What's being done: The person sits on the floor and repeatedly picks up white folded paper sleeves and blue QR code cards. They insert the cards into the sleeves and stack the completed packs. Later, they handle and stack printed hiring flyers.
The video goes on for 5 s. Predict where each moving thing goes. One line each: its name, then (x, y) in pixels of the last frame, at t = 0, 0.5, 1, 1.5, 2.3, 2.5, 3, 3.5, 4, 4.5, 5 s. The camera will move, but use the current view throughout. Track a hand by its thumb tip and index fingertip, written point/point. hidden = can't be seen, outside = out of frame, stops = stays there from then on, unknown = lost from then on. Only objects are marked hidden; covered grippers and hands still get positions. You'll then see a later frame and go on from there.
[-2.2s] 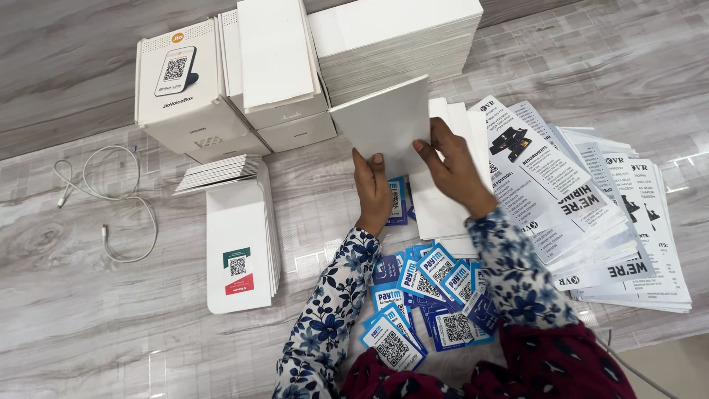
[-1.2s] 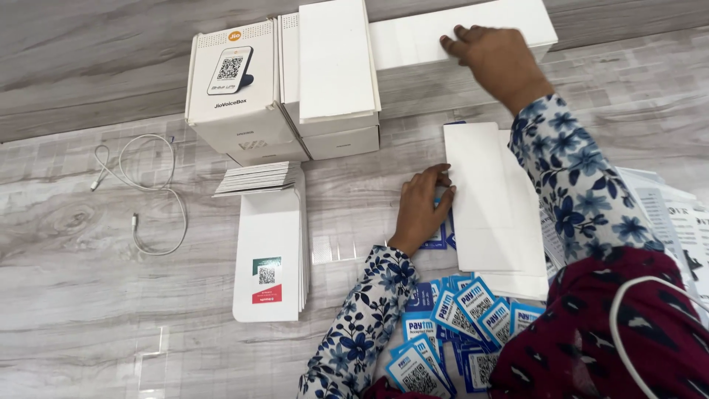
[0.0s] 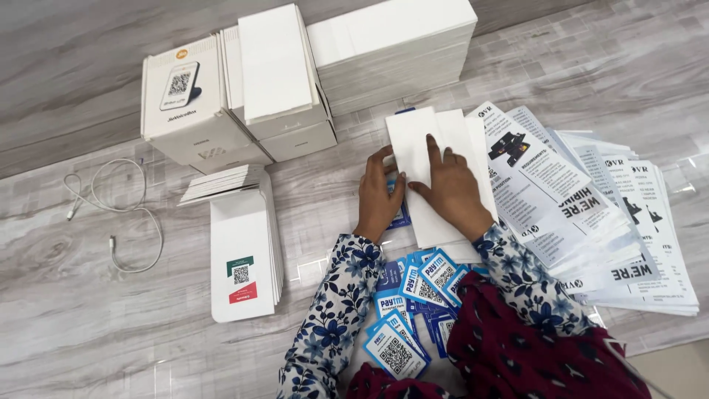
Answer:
white paper sleeve bundle: (424, 177) (420, 167) (423, 138) (401, 131) (412, 13) (393, 26) (387, 22) (393, 32) stops
white paper sleeve bundle: (456, 139) (456, 139) (456, 139) (456, 139) (456, 139) (456, 139) (456, 139) (456, 139) (422, 181) stops
left hand: (402, 174)/(390, 148) (406, 171)/(372, 135) (392, 165)/(379, 141) (389, 171)/(375, 153) (401, 165)/(387, 141) (400, 167)/(393, 138) (396, 165)/(393, 138) (388, 168)/(379, 147) (392, 160)/(391, 146) (407, 167)/(391, 146) (399, 160)/(398, 142)
right hand: (410, 189)/(432, 134) (425, 157)/(456, 121) (429, 153)/(433, 133) (429, 151)/(425, 133) (446, 27)/(423, 19) (398, 56)/(381, 43) (401, 50)/outside (409, 131)/(416, 98) (419, 178)/(426, 147) (413, 182)/(431, 142) (447, 154)/(453, 128)

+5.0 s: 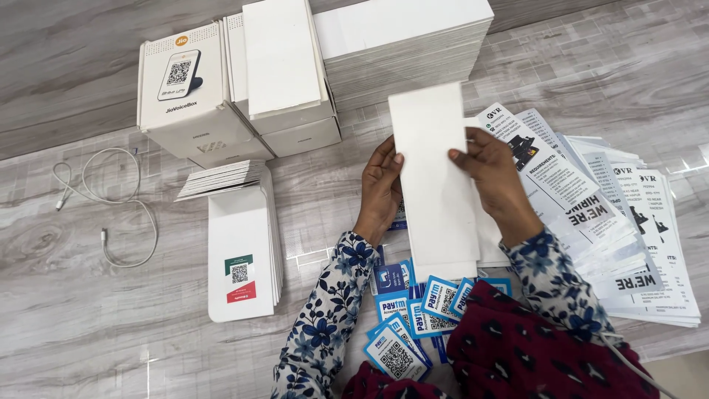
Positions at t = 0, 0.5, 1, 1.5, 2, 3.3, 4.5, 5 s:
white paper sleeve bundle: (434, 181) (453, 127) (449, 133) (455, 128) (500, 122) (476, 123) (430, 29) (398, 11)
left hand: (402, 157)/(401, 138) (422, 167)/(415, 137) (412, 165)/(418, 159) (412, 170)/(416, 161) (439, 201)/(449, 174) (461, 218)/(462, 162) (426, 176)/(429, 158) (435, 172)/(433, 154)
right hand: (451, 152)/(458, 126) (470, 140)/(471, 132) (458, 151)/(457, 147) (436, 160)/(482, 121) (445, 175)/(510, 100) (453, 160)/(491, 90) (423, 73)/(400, 10) (396, 41)/(362, 14)

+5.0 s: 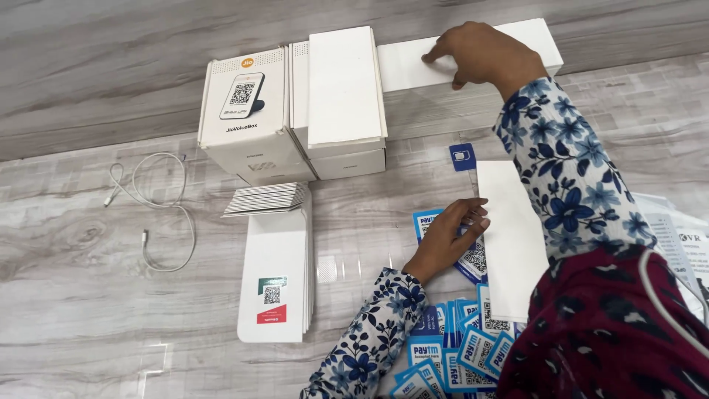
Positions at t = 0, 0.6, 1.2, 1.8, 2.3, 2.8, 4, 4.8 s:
white paper sleeve bundle: (512, 235) (512, 235) (512, 235) (512, 235) (506, 236) (527, 209) (508, 175) (500, 169)
left hand: (486, 222)/(485, 202) (489, 231)/(486, 208) (491, 231)/(486, 208) (472, 227)/(479, 208) (474, 229)/(481, 223) (472, 225)/(476, 210) (468, 233)/(470, 210) (489, 280)/(487, 210)
right hand: (459, 83)/(429, 53) (474, 89)/(489, 55) (470, 78)/(477, 53) (488, 214)/(517, 176) (483, 232)/(516, 178) (532, 195)/(561, 155) (457, 235)/(545, 177) (485, 265)/(508, 176)

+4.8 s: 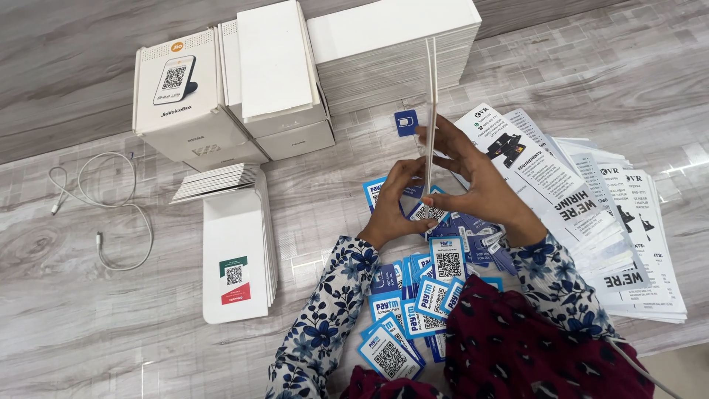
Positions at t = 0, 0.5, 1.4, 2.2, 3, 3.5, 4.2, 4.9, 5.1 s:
white paper sleeve bundle: (431, 116) (370, 115) (388, 19) (399, 35) stops
bunch of hiring flyers: (539, 188) (539, 188) (539, 188) (539, 188) (529, 198) (469, 237) (505, 261) (523, 264) (521, 257)
pile of hiring flyers: (626, 242) (626, 242) (626, 242) (626, 242) (606, 243) (544, 237) (500, 238) (483, 238) (481, 236)
pile of blue QR code cards: (419, 301) (419, 301) (419, 301) (419, 301) (419, 301) (410, 323) (415, 344) stops
small dark blue SIM card: (407, 122) (407, 122) (407, 122) (407, 122) (407, 122) (367, 180) (432, 203) stops
left hand: (437, 224)/(427, 159) (424, 189)/(385, 143) (421, 177)/(416, 158) (417, 176)/(412, 157) (457, 176)/(430, 132) (396, 232)/(378, 187) (471, 284)/(468, 229) (508, 292)/(508, 241) (508, 293)/(510, 240)
right hand: (423, 203)/(432, 116) (408, 189)/(409, 163) (409, 49)/(389, 33) (408, 107)/(419, 74) (558, 194)/(601, 167) (471, 221)/(498, 182) (544, 229)/(555, 218) (538, 297)/(563, 230) outside/(487, 320)

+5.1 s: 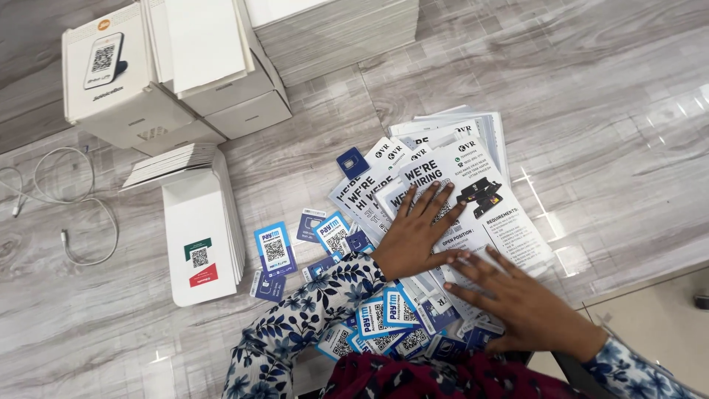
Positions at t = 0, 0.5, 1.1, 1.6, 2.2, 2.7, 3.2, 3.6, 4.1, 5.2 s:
bunch of hiring flyers: (465, 216) (471, 217) (467, 208) (467, 208) (467, 208) (466, 202) (480, 185) (524, 186) (593, 123) (478, 204)
pile of hiring flyers: (427, 199) (417, 202) (417, 202) (417, 202) (417, 202) (417, 202) (417, 202) (444, 210) (443, 213) (417, 215)
pile of blue QR code cards: (382, 310) (385, 316) (368, 308) (357, 289) (349, 294) (344, 289) (339, 285) stops
left hand: (463, 254)/(463, 201) (460, 250)/(460, 200) (425, 281)/(437, 250) (420, 365)/(435, 360) (390, 323)/(401, 312) (423, 306)/(433, 263) (404, 297)/(404, 240) (452, 287)/(458, 227) (409, 271)/(408, 216) (452, 252)/(441, 186)
right hand: (482, 357)/(442, 282) (458, 341)/(431, 337) (423, 325)/(428, 306) (410, 306)/(406, 282) (410, 299)/(399, 272) (430, 223)/(431, 191) (488, 206)/(525, 139) (531, 208)/(571, 146) (577, 162)/(689, 116) (499, 199)/(536, 151)

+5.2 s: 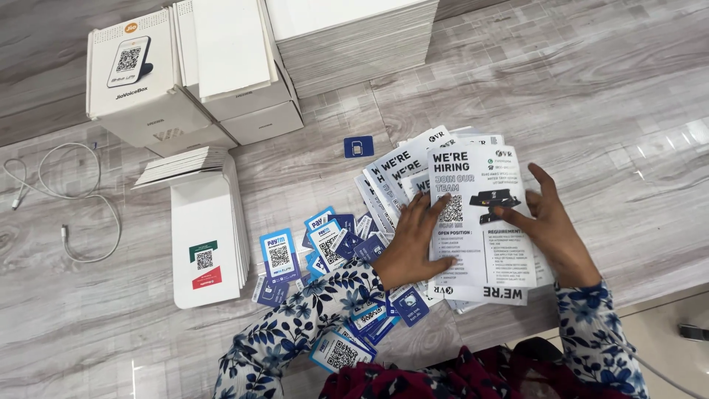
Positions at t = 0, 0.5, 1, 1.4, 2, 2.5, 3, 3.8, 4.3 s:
bunch of hiring flyers: (480, 216) (524, 180) (479, 137) (486, 144) (461, 167) (464, 155) (385, 121) (474, 55) (475, 57)
pile of hiring flyers: (427, 222) (450, 228) stops
left hand: (453, 262)/(445, 197) (420, 217)/(378, 181) (426, 153)/(389, 102) (418, 171)/(399, 135) (430, 182)/(410, 159) (417, 179)/(408, 165) (367, 146)/(354, 137) (407, 159)/(402, 146) (406, 164)/(404, 145)
right hand: (500, 214)/(535, 170) (536, 190)/(542, 169) (496, 165)/(501, 150) (495, 168)/(522, 142) (473, 177)/(494, 162) (478, 166)/(495, 141) (446, 177)/(451, 151) (513, 83)/(517, 72) (503, 102)/(541, 75)

